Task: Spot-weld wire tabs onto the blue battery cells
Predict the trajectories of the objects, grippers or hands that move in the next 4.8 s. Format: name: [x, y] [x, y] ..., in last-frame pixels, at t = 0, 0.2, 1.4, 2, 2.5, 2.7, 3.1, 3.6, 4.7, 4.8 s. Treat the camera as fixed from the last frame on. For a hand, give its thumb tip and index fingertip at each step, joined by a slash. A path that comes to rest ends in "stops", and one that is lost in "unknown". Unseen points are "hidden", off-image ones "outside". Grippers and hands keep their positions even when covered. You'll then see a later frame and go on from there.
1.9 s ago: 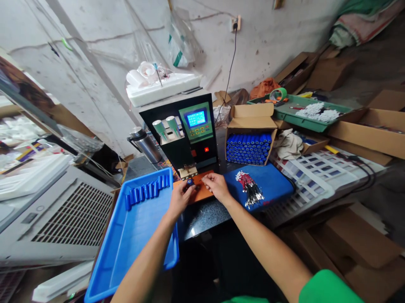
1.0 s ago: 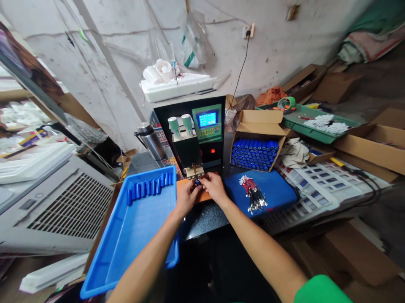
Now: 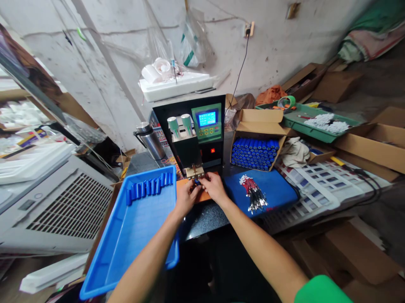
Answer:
blue battery cell: [197, 183] [197, 183] [199, 184] [215, 177] [269, 141] hidden hidden hidden hidden hidden
thin wire lead with tab: [200, 178] [200, 178] [204, 183] [223, 176] hidden hidden hidden hidden hidden hidden
thin wire lead with tab: hidden hidden hidden hidden hidden hidden hidden hidden [241, 165] [225, 173]
left hand: [201, 185]/[203, 184] [201, 185]/[203, 184] [201, 187]/[202, 185] [203, 186]/[200, 181] [203, 185]/[202, 183] [203, 185]/[202, 183] [205, 186]/[204, 183] [205, 186]/[205, 183] [207, 188]/[207, 185] [208, 190]/[209, 186]
right hand: [199, 177]/[201, 181] [199, 177]/[202, 182] [202, 185]/[201, 186] [220, 174]/[218, 175] [269, 143]/[269, 135] [266, 141]/[264, 134] [266, 143]/[266, 134] [243, 170]/[241, 172] [242, 154]/[244, 158] [227, 162]/[229, 166]

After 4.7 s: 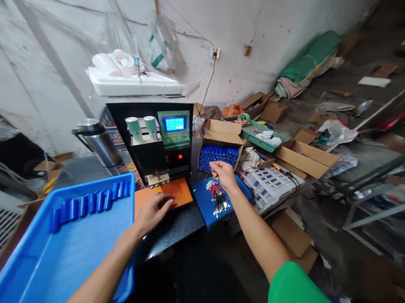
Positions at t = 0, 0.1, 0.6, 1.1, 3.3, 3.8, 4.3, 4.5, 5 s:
thin wire lead with tab: [208, 174] [193, 183] [173, 194] [170, 200] hidden hidden hidden [174, 204] [171, 201]
bunch of blue battery cells: hidden hidden hidden hidden [80, 245] [92, 233] [108, 218] [122, 205] [140, 191]
left hand: [173, 200]/[174, 197] [174, 203]/[175, 199] [167, 200]/[169, 202] [158, 209]/[156, 215] [105, 233]/[95, 229] unknown
right hand: [209, 164]/[211, 167] [195, 172]/[197, 175] [174, 188]/[175, 189] [172, 196]/[174, 199] unknown

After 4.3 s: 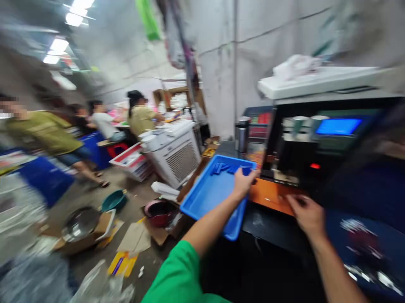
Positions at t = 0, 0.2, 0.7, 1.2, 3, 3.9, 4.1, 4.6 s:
thin wire lead with tab: hidden [290, 193] [289, 190] [290, 190] hidden [288, 190] [288, 189] [296, 187]
bunch of blue battery cells: [246, 171] [255, 168] [268, 165] [269, 168] [265, 178] [266, 170] [269, 167] [269, 167]
blue battery cell: hidden hidden hidden hidden hidden hidden [261, 175] [281, 181]
left hand: [261, 170]/[253, 171] [266, 168]/[260, 169] [275, 168]/[271, 168] [275, 174]/[271, 166] [272, 188]/[264, 168] [263, 177]/[258, 177] [263, 179]/[260, 180] [282, 185]/[281, 184]
right hand: [282, 190]/[284, 193] [292, 189]/[290, 193] stops

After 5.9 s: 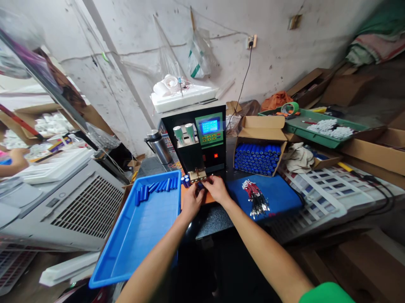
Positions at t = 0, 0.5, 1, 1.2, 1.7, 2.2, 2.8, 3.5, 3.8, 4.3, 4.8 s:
thin wire lead with tab: [203, 180] [203, 180] [205, 186] [208, 186] [211, 186] [205, 192] [208, 189] [209, 185] [209, 184] [205, 180] [204, 180]
left hand: [203, 189]/[204, 185] [204, 189]/[204, 185] [204, 189]/[204, 187] [202, 189]/[202, 186] [204, 195]/[204, 196] [204, 194]/[204, 195] [204, 198]/[206, 192] [204, 189]/[205, 190] [205, 187]/[205, 188] [204, 188]/[205, 184] [204, 188]/[204, 183]
right hand: [203, 180]/[203, 183] [203, 181]/[203, 183] [206, 187]/[210, 192] [207, 184]/[212, 192] [210, 181]/[214, 187] [205, 190]/[207, 192] [209, 185]/[210, 189] [210, 182]/[212, 185] [210, 182]/[212, 185] [205, 180]/[207, 183] [203, 180]/[205, 185]

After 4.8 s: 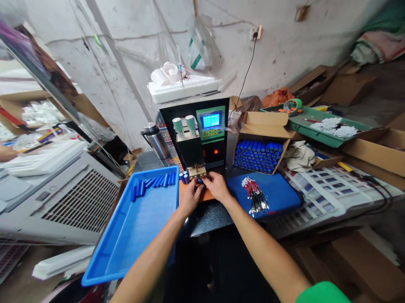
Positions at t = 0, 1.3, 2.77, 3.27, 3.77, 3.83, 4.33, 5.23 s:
blue battery cell: [199, 181] [199, 181] [265, 147] hidden hidden hidden hidden hidden
left hand: [202, 185]/[203, 180] [202, 185]/[203, 179] [210, 190]/[211, 185] [209, 192]/[211, 188] [209, 189]/[210, 185] [210, 189]/[211, 186] stops
right hand: [202, 177]/[204, 182] [202, 178]/[203, 181] [264, 151]/[263, 142] [266, 139]/[262, 136] [265, 145]/[265, 139] [264, 154]/[261, 152] [253, 176]/[254, 178] [264, 156]/[265, 158]

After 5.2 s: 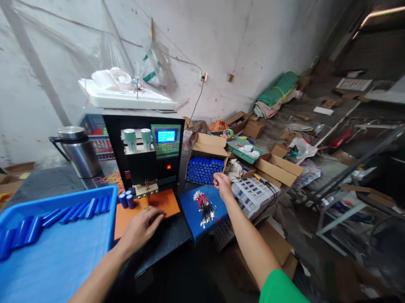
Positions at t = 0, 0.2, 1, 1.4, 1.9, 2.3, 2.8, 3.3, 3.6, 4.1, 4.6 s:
thin wire lead with tab: [214, 183] [196, 192] [159, 213] [163, 211] [163, 212] [163, 210] [163, 209] [159, 202] [155, 200] stops
blue battery cell: hidden hidden hidden hidden [119, 209] [142, 214] [146, 213] [150, 208] stops
left hand: [163, 215]/[164, 214] [163, 214]/[164, 210] [157, 216]/[157, 221] [120, 212]/[122, 207] [119, 208]/[117, 202] [140, 209]/[137, 204] [153, 212]/[150, 208] [155, 211]/[156, 206] [155, 211]/[155, 204] stops
right hand: [213, 175]/[214, 177] [198, 179]/[200, 181] [160, 212]/[161, 214] [163, 210]/[165, 212] [164, 209]/[165, 212] [165, 207]/[165, 210] [165, 206]/[165, 209] [161, 201]/[161, 203] [156, 200]/[156, 203] stops

